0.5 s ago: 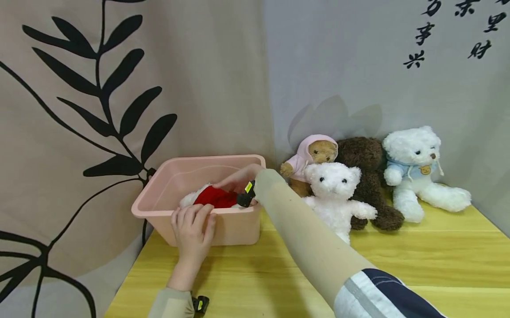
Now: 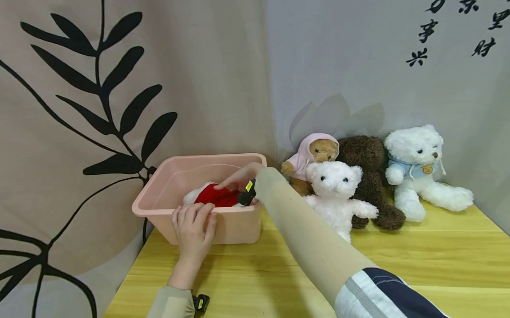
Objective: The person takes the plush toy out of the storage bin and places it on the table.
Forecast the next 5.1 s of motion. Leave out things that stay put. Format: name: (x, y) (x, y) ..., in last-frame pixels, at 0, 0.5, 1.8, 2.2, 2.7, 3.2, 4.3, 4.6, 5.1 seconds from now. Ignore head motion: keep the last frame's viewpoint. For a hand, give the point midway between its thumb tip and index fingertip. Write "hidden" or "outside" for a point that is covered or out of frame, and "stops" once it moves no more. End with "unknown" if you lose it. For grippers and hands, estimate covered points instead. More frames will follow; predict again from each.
white teddy bear in red hoodie: (217, 195) (214, 193) (221, 190) (210, 191) (206, 191) (213, 192) (216, 187) (214, 168) (247, 122)
right hand: (217, 189) (216, 190) (225, 163) (202, 154) (186, 175) (204, 175) (204, 163) (205, 139) (251, 80)

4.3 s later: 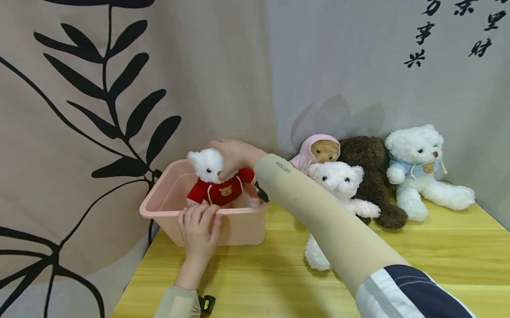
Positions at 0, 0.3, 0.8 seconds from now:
white teddy bear in red hoodie: (221, 186) (218, 167) (249, 123)
right hand: (208, 164) (209, 140) (254, 83)

